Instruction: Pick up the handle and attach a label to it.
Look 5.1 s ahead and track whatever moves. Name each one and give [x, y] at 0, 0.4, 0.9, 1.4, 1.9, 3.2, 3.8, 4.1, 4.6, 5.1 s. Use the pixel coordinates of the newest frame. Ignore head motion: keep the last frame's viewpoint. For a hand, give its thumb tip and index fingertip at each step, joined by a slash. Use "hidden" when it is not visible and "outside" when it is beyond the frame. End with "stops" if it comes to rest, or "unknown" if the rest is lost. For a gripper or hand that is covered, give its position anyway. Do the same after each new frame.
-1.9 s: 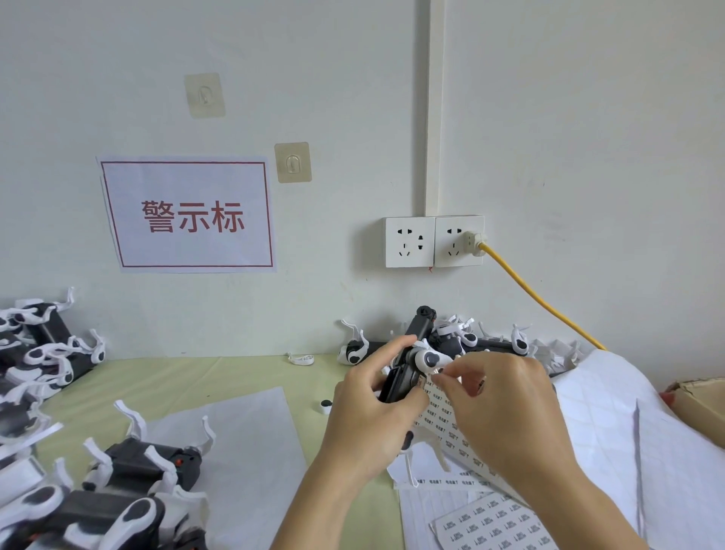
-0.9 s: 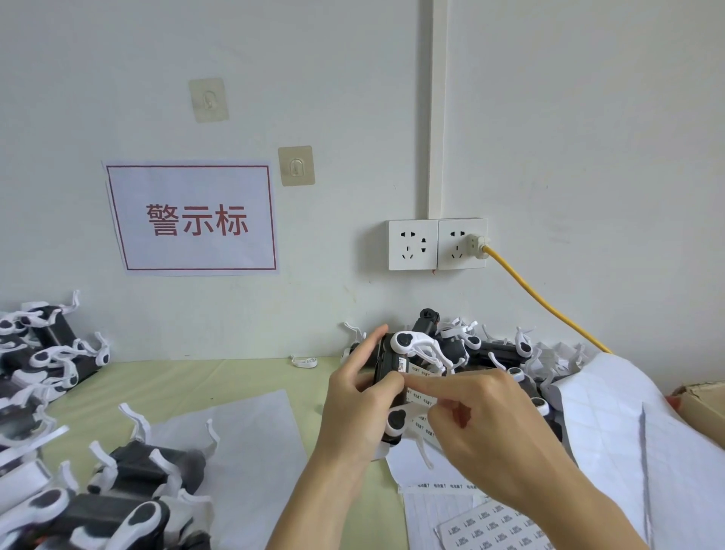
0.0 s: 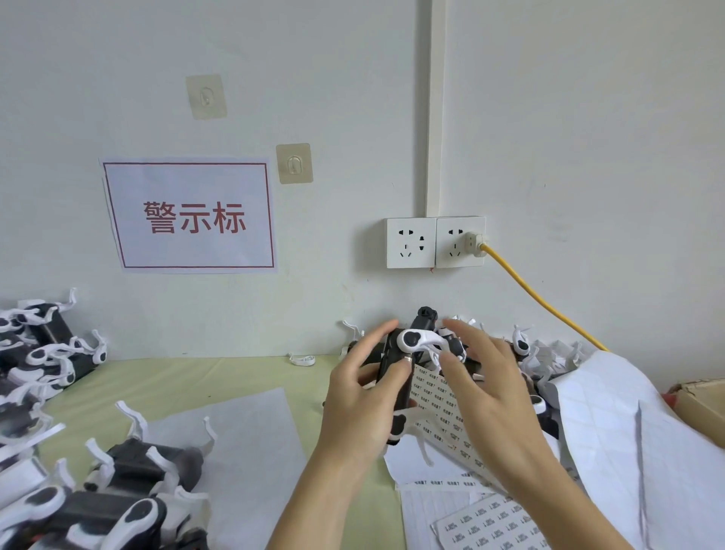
black toy body with white legs: [399, 383] [419, 387] [440, 345] [395, 356] [417, 394] hidden hidden hidden hidden hidden
black toy body with white legs: [154, 466] [154, 466] [154, 466] [154, 466] [154, 466] [154, 466] [219, 401] [326, 367] [426, 369] [391, 372]
sheet of printed labels: [451, 429] [451, 429] [451, 429] [451, 429] [451, 429] [447, 419] [440, 413] [504, 435] stops
small white label: [421, 369] [433, 372] [460, 341] [411, 365] [432, 399] hidden hidden hidden hidden hidden
left hand: [408, 357]/[406, 317] [410, 367]/[416, 323] [398, 352]/[404, 357] [337, 335]/[362, 340] [359, 354]/[387, 372] [263, 424]/[241, 390] [215, 347]/[226, 366] [292, 329]/[317, 331] [397, 377]/[428, 351] [392, 386]/[390, 356]
right hand: [443, 348]/[435, 315] [455, 336]/[430, 324] [504, 321]/[479, 315] [456, 361]/[439, 350] [441, 375]/[429, 386] [453, 384]/[429, 376] [438, 399]/[415, 394] [403, 392]/[401, 361] [434, 359]/[425, 365] [447, 353]/[416, 363]

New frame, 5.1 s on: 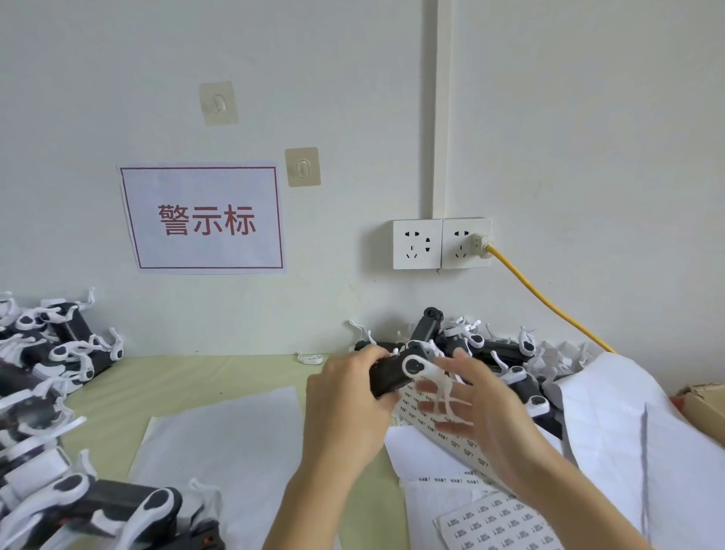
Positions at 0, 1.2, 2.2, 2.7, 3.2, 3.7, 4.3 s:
black toy body with white legs: [394, 372] [329, 422] stops
sheet of printed labels: [455, 437] [473, 430] [439, 405] [444, 382] [425, 369] stops
left hand: [397, 385]/[394, 356] [415, 389]/[410, 352] [435, 352]/[423, 332] [412, 337]/[382, 341] [405, 355]/[403, 354] [404, 350]/[388, 344] [436, 385]/[452, 393]
right hand: [450, 354]/[420, 363] [477, 393]/[472, 400] [453, 365]/[447, 382] [463, 353]/[456, 372] [442, 383]/[439, 404] [449, 377]/[450, 397] [441, 389]/[439, 407]

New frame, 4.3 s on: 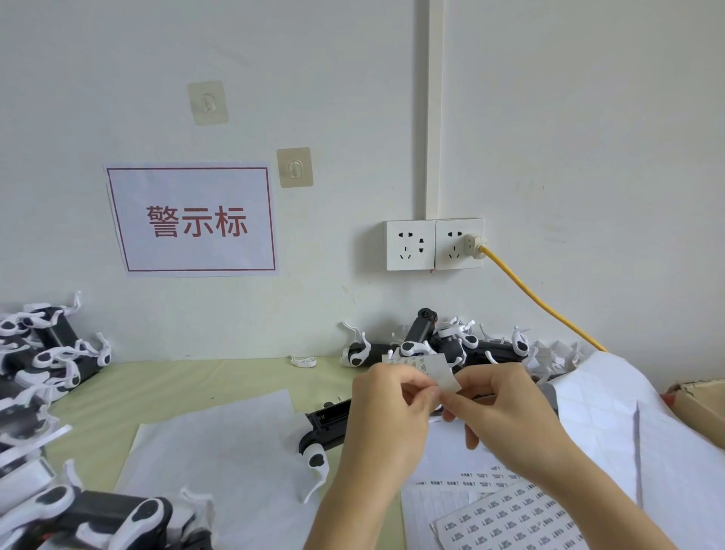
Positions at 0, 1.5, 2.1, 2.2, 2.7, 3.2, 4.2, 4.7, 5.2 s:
sheet of printed labels: [424, 372] [420, 374] [421, 374] [423, 372] [431, 367] [426, 368] [482, 433] [450, 494] [450, 494]
left hand: [432, 386]/[447, 394] [433, 399]/[446, 411] [428, 399]/[441, 402] [432, 398]/[441, 392] [448, 384]/[445, 380] [437, 390]/[444, 411] [403, 375]/[411, 376] [402, 376]/[414, 371] [361, 371]/[373, 342]
right hand: [436, 390]/[434, 409] [437, 401]/[433, 425] [446, 399]/[436, 417] [447, 397]/[437, 411] [447, 388]/[443, 410] [444, 392]/[446, 417] [538, 363]/[550, 412] [418, 390]/[387, 396] [451, 365]/[446, 371]

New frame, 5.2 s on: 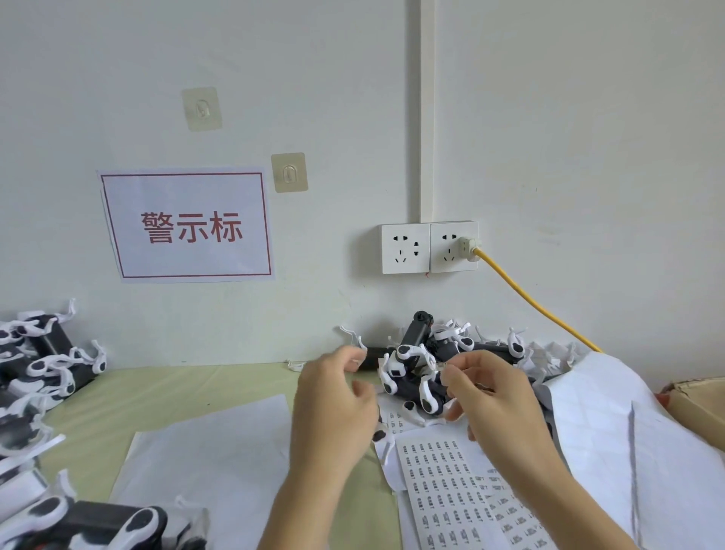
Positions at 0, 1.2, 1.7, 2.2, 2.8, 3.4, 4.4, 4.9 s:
black toy body with white legs: hidden [392, 386] [404, 392] [406, 393] [404, 392] [406, 392] [411, 395] [401, 390]
small white label: hidden [417, 381] [418, 381] [421, 382] [418, 380] hidden hidden [407, 366]
left hand: [357, 376]/[369, 346] [413, 386]/[391, 327] [429, 398]/[416, 327] [426, 392]/[410, 332] [426, 384]/[411, 329] [422, 381]/[415, 334] [422, 383]/[419, 338] [406, 371]/[409, 338]
right hand: [446, 368]/[441, 375] [424, 374]/[422, 392] [426, 373]/[424, 389] [431, 375]/[425, 389] [429, 377]/[419, 384] [425, 380]/[421, 382] [426, 366]/[431, 377] [454, 385]/[407, 358]

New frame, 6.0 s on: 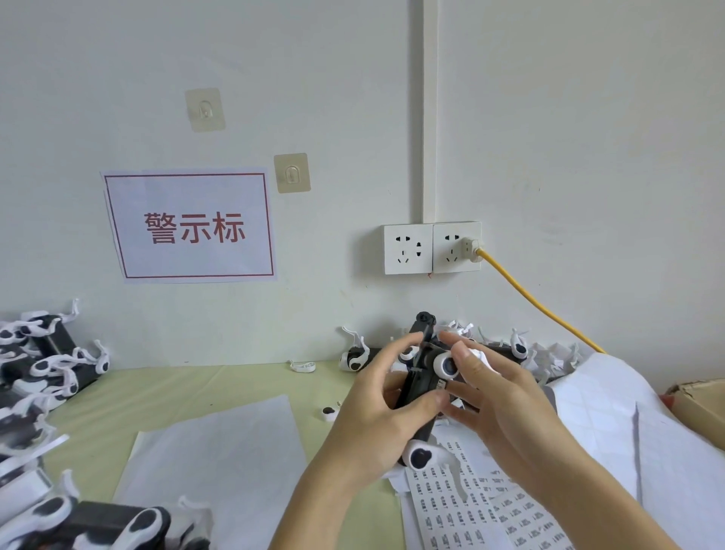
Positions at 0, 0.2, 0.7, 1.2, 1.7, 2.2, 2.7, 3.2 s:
black toy body with white legs: [425, 397] [427, 391] [428, 352] [404, 355] [422, 357] [495, 377] outside hidden
small white label: [441, 386] [443, 375] [448, 353] [447, 358] [446, 364] [518, 380] hidden hidden
left hand: [449, 394]/[434, 333] [447, 377]/[423, 350] [380, 344]/[389, 354] [349, 348]/[359, 336] [369, 336]/[382, 337] [401, 372]/[417, 362] [428, 407]/[452, 407] [321, 373]/[322, 354]
right hand: [456, 353]/[434, 334] [466, 343]/[438, 347] [483, 337]/[472, 321] [445, 367]/[445, 318] [473, 340]/[451, 347] [526, 359]/[494, 370] outside [469, 395]/[442, 384]

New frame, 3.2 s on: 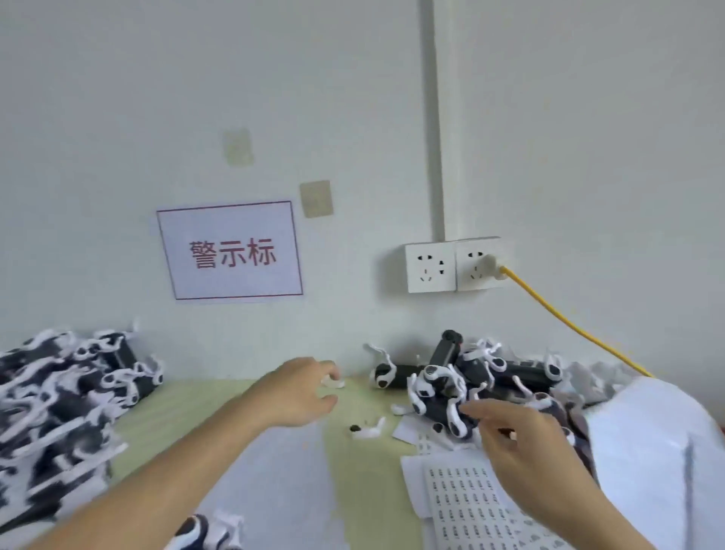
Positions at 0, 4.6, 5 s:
black toy body with white legs and head: hidden [60, 542] [180, 438]

